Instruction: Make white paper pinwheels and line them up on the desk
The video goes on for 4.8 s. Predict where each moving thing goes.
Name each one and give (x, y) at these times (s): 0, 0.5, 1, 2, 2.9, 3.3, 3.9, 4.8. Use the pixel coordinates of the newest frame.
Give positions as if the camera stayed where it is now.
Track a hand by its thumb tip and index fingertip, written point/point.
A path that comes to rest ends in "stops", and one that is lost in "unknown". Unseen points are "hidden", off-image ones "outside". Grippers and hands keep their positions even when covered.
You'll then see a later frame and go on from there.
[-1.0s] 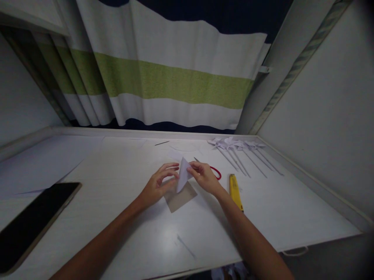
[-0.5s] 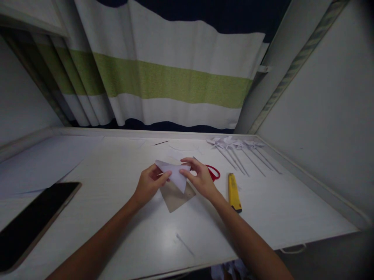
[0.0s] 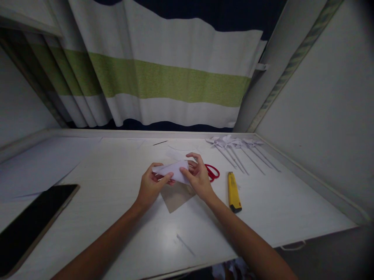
white paper square: (175, 171) (175, 171) (177, 175) (179, 176) (183, 171) (184, 171) (174, 184) (175, 184)
left hand: (173, 174)/(164, 168) (171, 175)/(163, 168) (173, 176)/(173, 176) (174, 177)/(175, 177) (170, 172)/(171, 172) (167, 174)/(169, 176) (175, 190)/(172, 200) (172, 191)/(170, 206)
right hand: (182, 169)/(186, 158) (184, 168)/(187, 170) (184, 170)/(190, 170) (185, 167)/(183, 169) (190, 163)/(188, 163) (191, 161)/(189, 162) (178, 175)/(174, 177) (180, 174)/(175, 176)

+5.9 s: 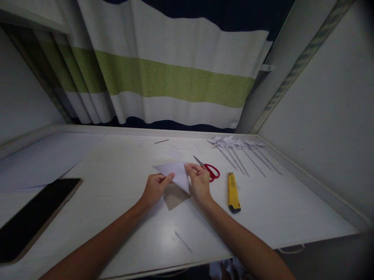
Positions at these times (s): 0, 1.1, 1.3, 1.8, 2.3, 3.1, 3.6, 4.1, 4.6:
white paper square: (176, 173) (179, 172) (180, 170) (185, 168) (174, 173) (170, 166) (170, 166) (160, 163) (170, 171)
left hand: (176, 176)/(175, 186) (190, 188)/(188, 190) (190, 189)/(188, 190) (191, 199)/(191, 195) (168, 169)/(167, 179) (170, 169)/(166, 183) (142, 154)/(155, 159) (155, 159)/(161, 168) (168, 169)/(169, 176)
right hand: (187, 165)/(184, 167) (189, 164)/(187, 165) (190, 163)/(188, 165) (195, 161)/(193, 161) unknown

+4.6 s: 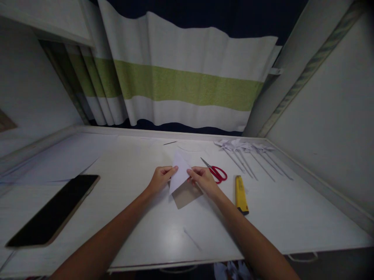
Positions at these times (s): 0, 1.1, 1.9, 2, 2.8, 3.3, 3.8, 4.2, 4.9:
white paper square: (179, 171) (183, 172) (184, 180) (183, 177) (183, 178) (183, 178) (198, 180) (190, 184) (188, 181)
left hand: (178, 169)/(178, 176) (174, 165)/(183, 172) (181, 177)/(182, 176) (179, 173)/(179, 169) (179, 171)/(180, 170) (179, 171)/(181, 170) (165, 161)/(166, 164) (179, 173)/(184, 172) (182, 178)/(185, 175)
right hand: (189, 169)/(185, 174) (193, 171)/(186, 165) (188, 177)/(186, 177) (188, 176)/(187, 177) (188, 175)/(188, 178) (188, 175)/(188, 177) (194, 172)/(202, 181) (188, 177)/(197, 183) (190, 173)/(188, 176)

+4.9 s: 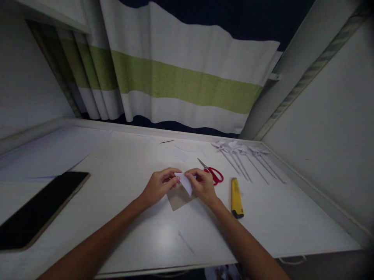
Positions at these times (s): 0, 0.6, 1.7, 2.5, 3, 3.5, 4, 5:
white paper square: (185, 182) (186, 184) (181, 179) (178, 178) (176, 176) (175, 174) (181, 165) (180, 187)
left hand: (179, 179)/(182, 176) (179, 178)/(183, 179) (174, 174)/(172, 181) (171, 170)/(168, 178) (169, 169)/(166, 177) (166, 167)/(164, 174) (172, 172)/(169, 178) (176, 179)/(173, 188)
right hand: (187, 175)/(185, 177) (186, 176)/(185, 178) (187, 174)/(184, 169) (181, 180)/(177, 182) (180, 190)/(177, 189) (178, 187)/(180, 190) (196, 166)/(192, 170) (190, 173)/(189, 180)

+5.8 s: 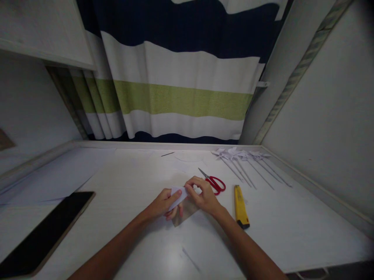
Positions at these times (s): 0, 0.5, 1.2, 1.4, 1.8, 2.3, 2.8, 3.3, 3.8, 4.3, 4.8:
white paper square: (178, 196) (180, 212) (183, 208) (186, 202) (191, 193) (180, 196) (173, 193) (177, 189) (182, 183) (182, 183) (179, 185)
left hand: (183, 192)/(183, 212) (186, 200)/(187, 224) (186, 210)/(178, 229) (185, 210)/(177, 224) (179, 196)/(173, 208) (176, 187)/(177, 208) (172, 182)/(179, 207) (173, 183)/(177, 179) (181, 198)/(180, 182) (180, 194)/(182, 186) (174, 187)/(179, 186)
right hand: (187, 188)/(186, 192) (181, 200)/(180, 205) (184, 195)/(182, 200) (187, 191)/(185, 195) (193, 183)/(191, 187) (189, 186)/(188, 185) (181, 199)/(173, 184) (186, 187)/(180, 180) (190, 181)/(190, 194) (189, 183)/(186, 194) (183, 191)/(179, 182)

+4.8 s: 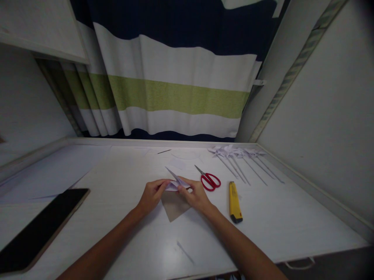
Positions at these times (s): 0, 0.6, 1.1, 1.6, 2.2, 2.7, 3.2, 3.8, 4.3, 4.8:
white paper square: (175, 181) (172, 175) (175, 173) (166, 171) (163, 168) (162, 159) (159, 162) (160, 164) (163, 166) (163, 166)
red-handled scissors: (207, 178) (207, 178) (207, 178) (206, 178) (204, 168) (191, 176) (186, 183) (178, 193) stops
left hand: (170, 183)/(174, 183) (163, 177)/(161, 171) (171, 183)/(169, 169) (163, 181)/(161, 165) (160, 178)/(159, 163) (160, 168)/(157, 153) (156, 172)/(155, 156) (157, 173)/(156, 159) (160, 175)/(160, 161) (160, 175)/(159, 160)
right hand: (178, 187)/(174, 178) (182, 182)/(177, 177) (181, 184)/(179, 173) (210, 178)/(211, 176) (205, 178)/(205, 174) (185, 184)/(186, 177) unknown

